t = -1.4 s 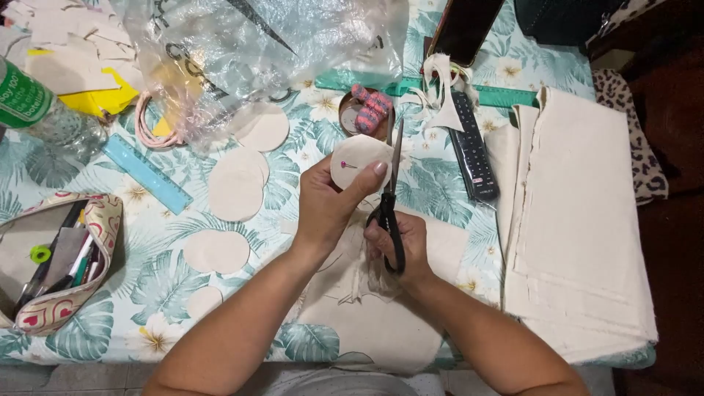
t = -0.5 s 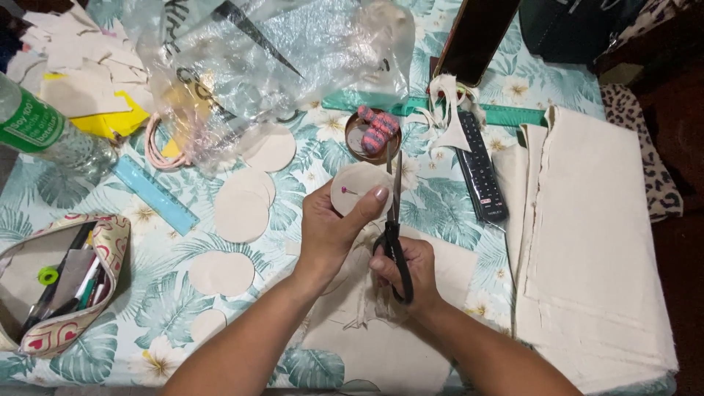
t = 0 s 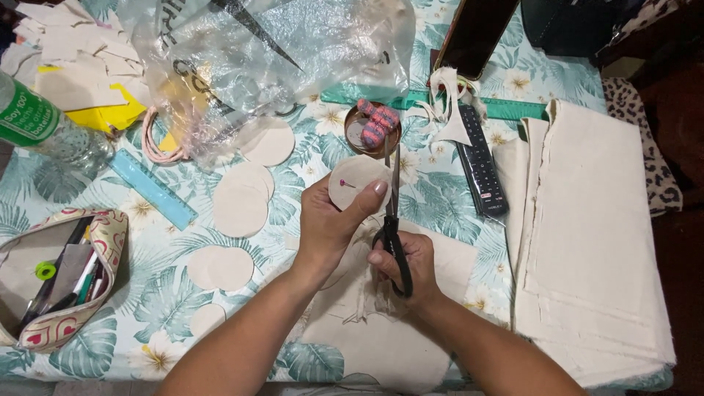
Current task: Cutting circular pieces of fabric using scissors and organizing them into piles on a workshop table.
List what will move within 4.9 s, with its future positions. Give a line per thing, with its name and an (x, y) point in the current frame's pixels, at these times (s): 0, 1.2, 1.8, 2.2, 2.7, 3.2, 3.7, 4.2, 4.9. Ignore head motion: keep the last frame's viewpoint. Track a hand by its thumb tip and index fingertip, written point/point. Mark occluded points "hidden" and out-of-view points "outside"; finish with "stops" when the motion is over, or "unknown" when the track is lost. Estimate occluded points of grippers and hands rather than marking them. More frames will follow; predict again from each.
small cream fabric circle: (360, 184) (360, 179) (359, 184) (354, 180) (348, 173) (346, 170) (362, 180) (366, 181) (360, 169)
pink-headed pin: (347, 185) (348, 179) (346, 183) (341, 180) (337, 171) (335, 166) (354, 175) (357, 174) (357, 160)
left hand: (390, 184)/(374, 196) (389, 180)/(368, 197) (388, 182)/(368, 199) (381, 180)/(367, 191) (377, 177)/(364, 184) (373, 171)/(362, 182) (394, 188)/(379, 191) (394, 189)/(381, 192) (384, 184)/(375, 184)

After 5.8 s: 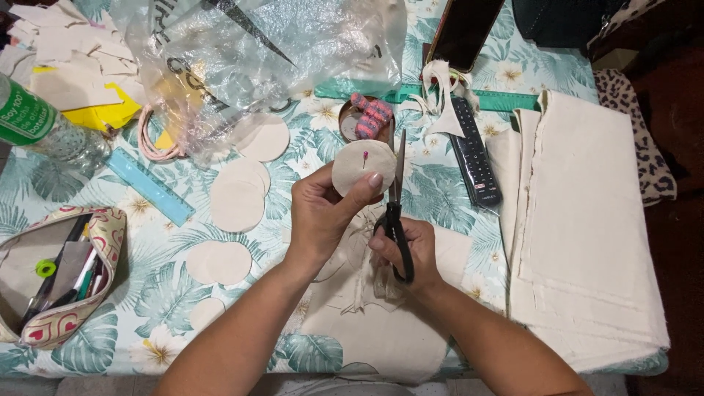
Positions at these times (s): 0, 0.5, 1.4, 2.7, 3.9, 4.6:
black-handled scissors: (394, 209) (393, 210) (388, 211) (395, 262) (396, 235) (398, 237)
small cream fabric circle: (364, 168) (360, 165) (354, 168) (359, 223) (371, 205) (372, 205)
pink-headed pin: (365, 160) (361, 157) (357, 160) (363, 216) (375, 198) (374, 199)
left hand: (383, 179)/(377, 174) (379, 176)/(373, 174) (374, 176)/(367, 175) (381, 223)/(376, 227) (389, 208)/(383, 211) (385, 207)/(380, 209)
right hand: (367, 236)/(376, 248) (366, 237)/(379, 254) (358, 241)/(371, 256) (365, 294)/(379, 312) (369, 267)/(371, 271) (370, 265)/(379, 276)

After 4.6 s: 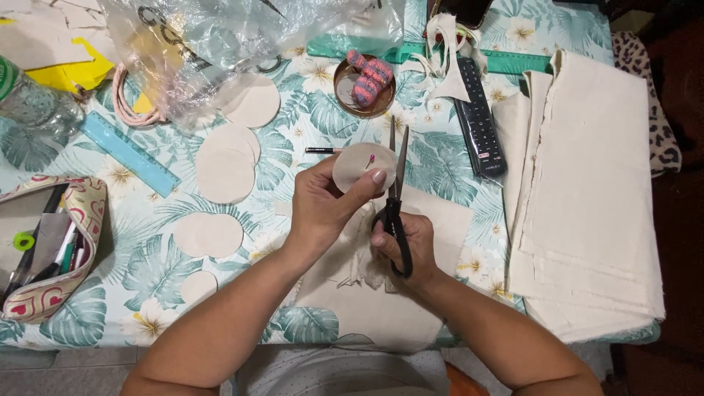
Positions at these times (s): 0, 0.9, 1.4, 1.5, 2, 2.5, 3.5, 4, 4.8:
small cream fabric circle: (365, 169) (357, 163) (355, 160) (354, 160) (367, 168) (365, 164) (362, 156) (373, 167) (370, 161)
pink-headed pin: (368, 163) (366, 157) (365, 156) (365, 157) (378, 167) (377, 165) (373, 159) (384, 171) (380, 166)
right hand: (363, 234)/(373, 246) (357, 240)/(378, 259) (355, 242)/(379, 259) (354, 241)/(377, 258) (372, 237)/(384, 245) (369, 233)/(384, 246) (370, 237)/(385, 249) (380, 235)/(388, 242) (374, 232)/(392, 249)

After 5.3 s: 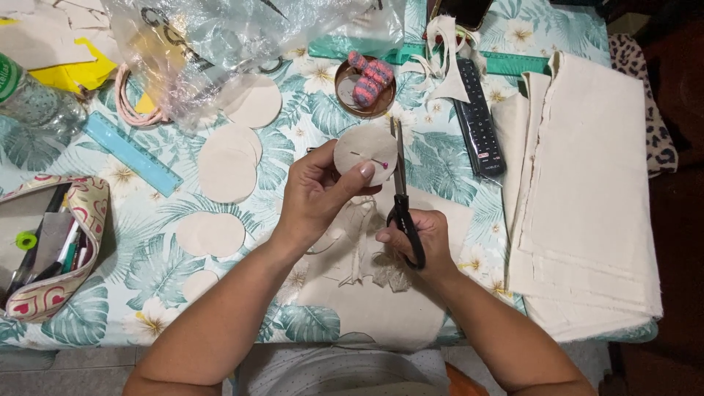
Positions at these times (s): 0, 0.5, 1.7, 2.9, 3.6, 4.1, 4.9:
black-handled scissors: (401, 201) (409, 199) (408, 200) (427, 150) (420, 154) stops
small cream fabric circle: (366, 154) (380, 169) (376, 160) (376, 202) (336, 213) (270, 261) (194, 246)
pink-headed pin: (376, 162) (389, 175) (384, 172) hidden hidden hidden hidden
left hand: (373, 163)/(370, 166) (388, 176)/(385, 176) (379, 170)/(376, 174) (387, 226)/(383, 214) (333, 232)/(342, 217) (270, 269)/(278, 257) (221, 250)/(219, 238)
right hand: (370, 232)/(390, 248) (381, 231)/(390, 239) (377, 229)/(394, 244) (412, 187)/(437, 168) (347, 220)/(363, 213) (348, 252)/(352, 239) (344, 226)/(361, 236)

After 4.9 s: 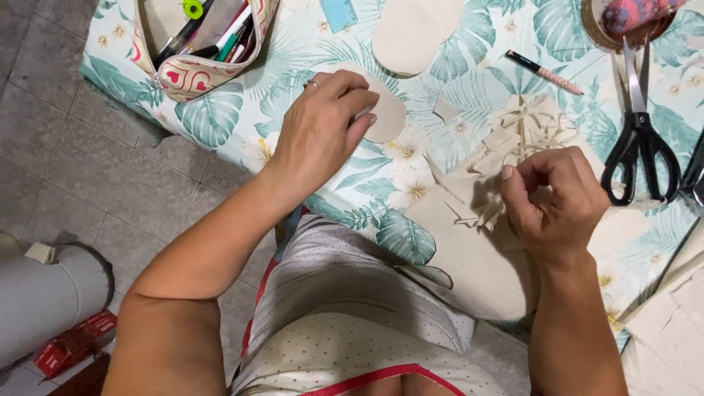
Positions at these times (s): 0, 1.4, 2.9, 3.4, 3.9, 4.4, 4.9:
small cream fabric circle: (350, 97) (350, 69) stops
left hand: (369, 116)/(374, 102) (420, 26)/(391, 15) unknown
right hand: (514, 160)/(526, 182) (575, 148)/(565, 139) (578, 138)/(577, 132) (574, 140)/(573, 131) (586, 144)/(589, 152) (666, 29)/(678, 39) outside/(634, 9)

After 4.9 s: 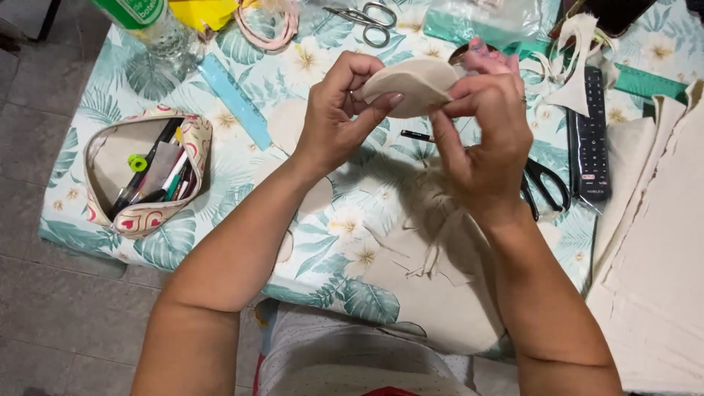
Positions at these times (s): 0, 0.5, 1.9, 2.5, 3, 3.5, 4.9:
black-handled scissors: (537, 176) (537, 176) (537, 176) (537, 176) (537, 176) (537, 176) (520, 208)
stack of large cream fabric circles: (410, 88) (427, 82) (411, 101) (404, 97) (381, 104) (337, 88) hidden
left hand: (398, 99)/(385, 82) (391, 99)/(389, 63) (375, 95)/(380, 84) (390, 109)/(377, 55) (365, 88)/(364, 72) (309, 71)/(304, 69) (401, 293)/(395, 257)
right hand: (439, 105)/(452, 114) (463, 92)/(478, 102) (454, 112)/(457, 125) (451, 95)/(465, 109) (432, 100)/(445, 106) (514, 58)/(532, 79) (535, 208)/(552, 197)

